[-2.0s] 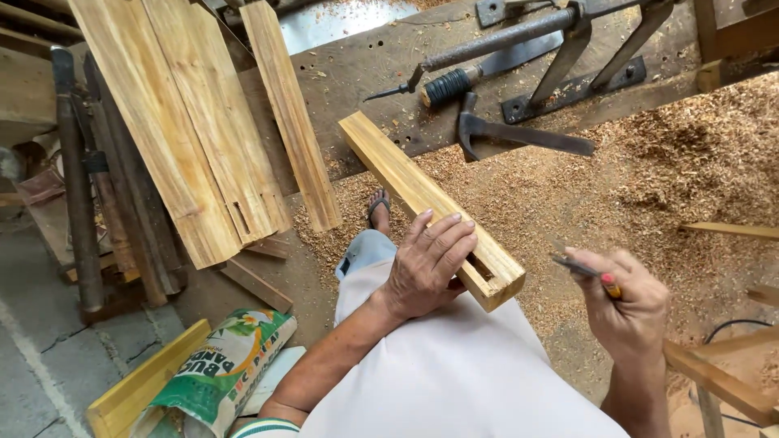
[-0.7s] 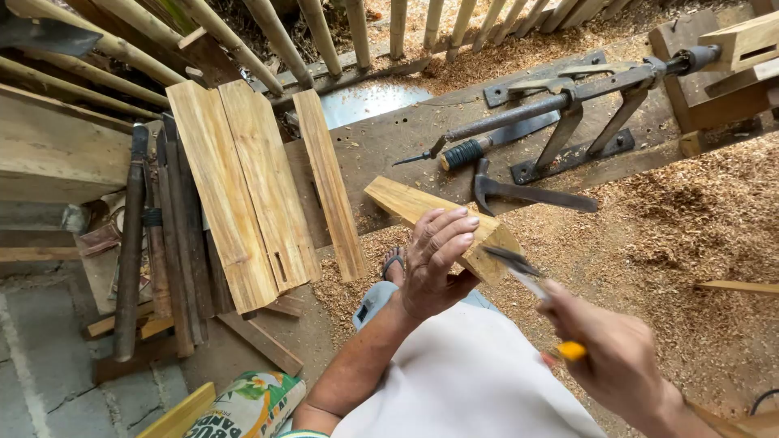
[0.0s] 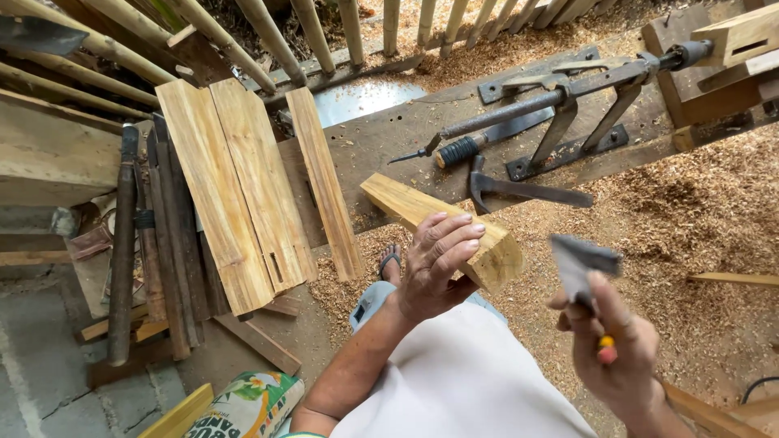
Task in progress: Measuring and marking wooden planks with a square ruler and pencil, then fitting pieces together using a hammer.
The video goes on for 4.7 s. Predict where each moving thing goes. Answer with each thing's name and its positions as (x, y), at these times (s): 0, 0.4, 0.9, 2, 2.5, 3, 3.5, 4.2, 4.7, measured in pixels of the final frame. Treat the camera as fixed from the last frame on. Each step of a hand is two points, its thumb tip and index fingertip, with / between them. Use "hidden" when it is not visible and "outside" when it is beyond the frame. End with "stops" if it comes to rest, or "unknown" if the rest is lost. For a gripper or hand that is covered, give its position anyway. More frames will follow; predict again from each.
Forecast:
square wooden post with mortise slot: (438, 224) (453, 248) (455, 248) (451, 242) (452, 241) (425, 235) (406, 257) (342, 189) (370, 179)
metal square ruler with rusty tip: (577, 270) (570, 311) (568, 339) hidden (552, 329) (538, 310) (537, 289) (545, 306) hidden
yellow pencil with red eraser: (606, 346) (627, 365) (623, 395) (572, 304) (569, 307) (553, 281) (546, 270) (564, 268) (546, 290)
left hand: (491, 275)/(473, 249) (501, 311)/(497, 274) (501, 314)/(502, 276) (501, 298)/(513, 282) (422, 232)/(407, 220) (405, 214)/(404, 216) (358, 245)/(360, 238) (375, 211)/(364, 198) (403, 213)/(367, 178)
right hand: (564, 319)/(575, 284) (652, 366)/(600, 304) (655, 392)/(595, 337) (548, 308)/(550, 322) (544, 309)/(549, 326) (536, 289)/(538, 306) (530, 275)/(509, 284) (533, 270)/(524, 264) (518, 289)/(506, 280)

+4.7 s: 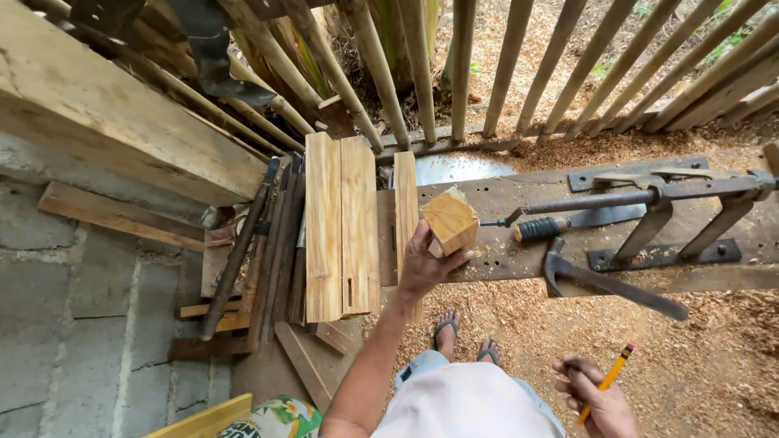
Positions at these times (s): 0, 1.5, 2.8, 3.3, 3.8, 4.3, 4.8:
square wooden post with mortise slot: (449, 221) (410, 221) (490, 234) (497, 220) (505, 220) stops
metal square ruler with rusty tip: hidden (553, 357) (521, 235) (471, 217) stops
yellow pencil with red eraser: (606, 382) (586, 396) (621, 303) (555, 259) (559, 244) (548, 239) (550, 239)
left hand: (470, 255)/(447, 220) (422, 218)/(394, 200) (488, 257)/(467, 193) (489, 249)/(469, 213) (484, 242)/(485, 216) stops
right hand: (574, 371)/(563, 359) (569, 402)/(568, 394) (575, 320)/(566, 287) (521, 280)/(513, 253) (528, 274)/(524, 239) (530, 270)/(510, 246) (531, 268)/(511, 244)

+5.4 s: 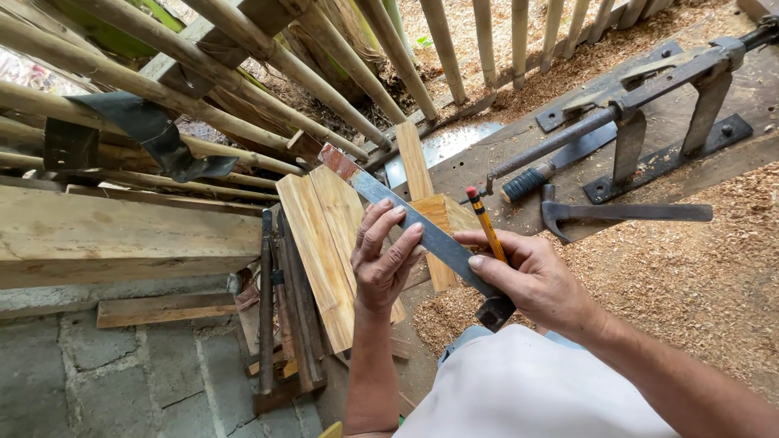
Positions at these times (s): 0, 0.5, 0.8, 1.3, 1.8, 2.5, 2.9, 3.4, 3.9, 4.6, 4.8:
square wooden post with mortise slot: (439, 217) (440, 218) (437, 220) (432, 226) (430, 227) (438, 229) (421, 222) (404, 224) (429, 229) (419, 230) (426, 239)
metal square ruler with rusty tip: (414, 227) (414, 227) (411, 229) (412, 242) (414, 244) (414, 243) (409, 244) (407, 249) (405, 245) (482, 165) (481, 172)
yellow pencil with red eraser: (487, 226) (485, 228) (488, 230) (492, 229) (494, 230) (610, 226) (504, 242) (463, 230) (499, 190) (592, 235) (586, 244)
left hand: (428, 248)/(420, 228) (427, 249)/(421, 229) (427, 252)/(418, 231) (428, 258)/(417, 242) (429, 260)/(417, 243) (432, 260)/(415, 241) (424, 261)/(410, 242) (423, 263)/(408, 245) (419, 264)/(404, 245) (440, 247)/(388, 225) (427, 269)/(407, 218)
right hand: (476, 262)/(454, 242) (477, 263)/(454, 245) (475, 265)/(454, 245) (484, 267)/(462, 251) (485, 269)/(463, 252) (620, 227)/(560, 214) (455, 248)/(453, 230) (423, 245)/(426, 226) (454, 241)/(459, 233) (567, 264)/(554, 236) (566, 270)/(552, 244)

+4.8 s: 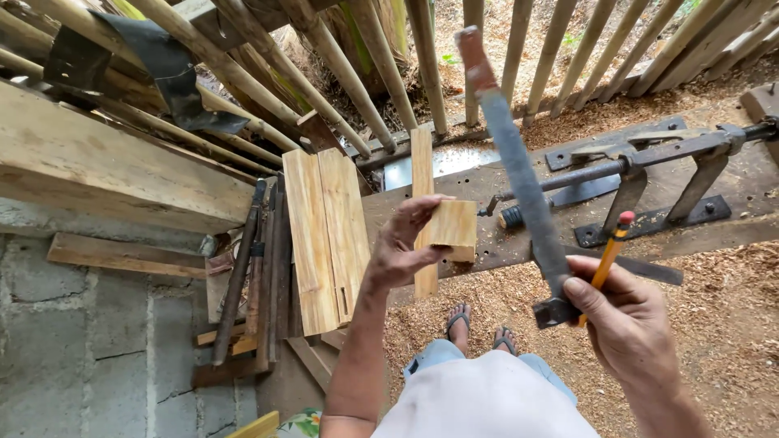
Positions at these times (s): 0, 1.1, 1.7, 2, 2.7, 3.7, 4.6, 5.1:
square wooden post with mortise slot: (452, 229) (469, 213) (469, 212) (469, 213) (461, 213) stops
metal square ruler with rusty tip: (519, 176) (444, 211) (444, 210) (445, 212) (438, 216) stops
yellow pencil with red eraser: (605, 265) (507, 238) (509, 240) (505, 237) (496, 235) (518, 224) (557, 241) (558, 245)
left hand: (446, 258)/(438, 204) (454, 235)/(456, 217) (455, 236)/(457, 218) (458, 237)/(459, 221) (452, 242)/(453, 226) (445, 242)/(447, 224) stops
right hand: (581, 285)/(571, 259) (498, 275)/(480, 257) (498, 275)/(481, 257) (499, 272)/(481, 242) (491, 273)/(470, 245) (506, 261)/(482, 244) (503, 241)/(508, 222) (503, 241)/(508, 223)

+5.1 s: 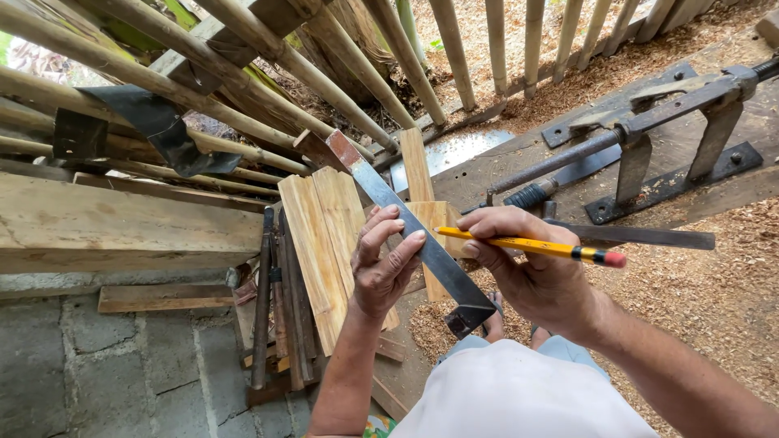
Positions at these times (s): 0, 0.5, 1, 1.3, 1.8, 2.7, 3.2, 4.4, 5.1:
square wooden post with mortise slot: (436, 224) (433, 223) (440, 232) (441, 232) (457, 228) (477, 261) (458, 260) (426, 274) (432, 277)
metal square ruler with rusty tip: (411, 227) (411, 228) (413, 230) (418, 228) (607, 183) outside (701, 183) (419, 240) (390, 269)
yellow pencil with red eraser: (529, 246) (506, 257) (570, 220) (500, 258) (701, 286) outside (761, 312) (535, 283) (502, 297)
left hand: (430, 252)/(425, 238) (431, 253)/(427, 240) (433, 256)/(428, 242) (440, 258)/(433, 243) (437, 236)/(477, 251) (457, 250)/(450, 230) (486, 290)/(463, 256) (459, 293)/(426, 284) (435, 304)/(421, 290)
right hand: (474, 249)/(475, 231) (453, 256)/(457, 241) (514, 248)/(512, 239) (494, 290)/(475, 281) (654, 292)/(645, 284) outside (724, 304)/(722, 298) (509, 314)/(496, 283) (486, 324)/(471, 301)

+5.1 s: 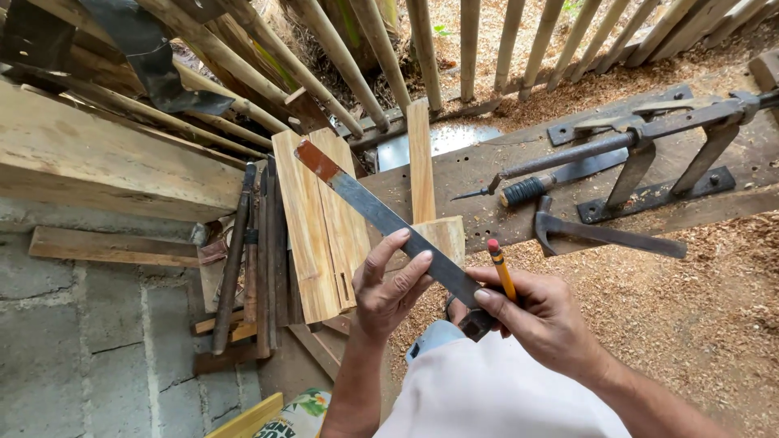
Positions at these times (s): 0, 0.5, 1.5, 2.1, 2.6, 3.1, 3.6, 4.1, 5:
yellow pencil with red eraser: (503, 271) (506, 268) (512, 271) (509, 272) (508, 273) (515, 267) (590, 273) (541, 283) (533, 251)
left hand: (436, 272)/(427, 254) (436, 272)/(428, 255) (438, 283)/(430, 267) (435, 279)/(427, 262) (433, 276)/(426, 259) (432, 271)/(424, 256) (430, 273)/(424, 257) (434, 275)/(426, 261) (461, 273)/(400, 253)
right hand: (485, 297)/(470, 273) (489, 293)/(471, 272) (493, 298)/(474, 277) (490, 299)/(471, 276) (488, 298)/(471, 273) (496, 293)/(478, 273) (545, 266)/(525, 243) (472, 281)/(472, 265) (498, 292)/(485, 278)

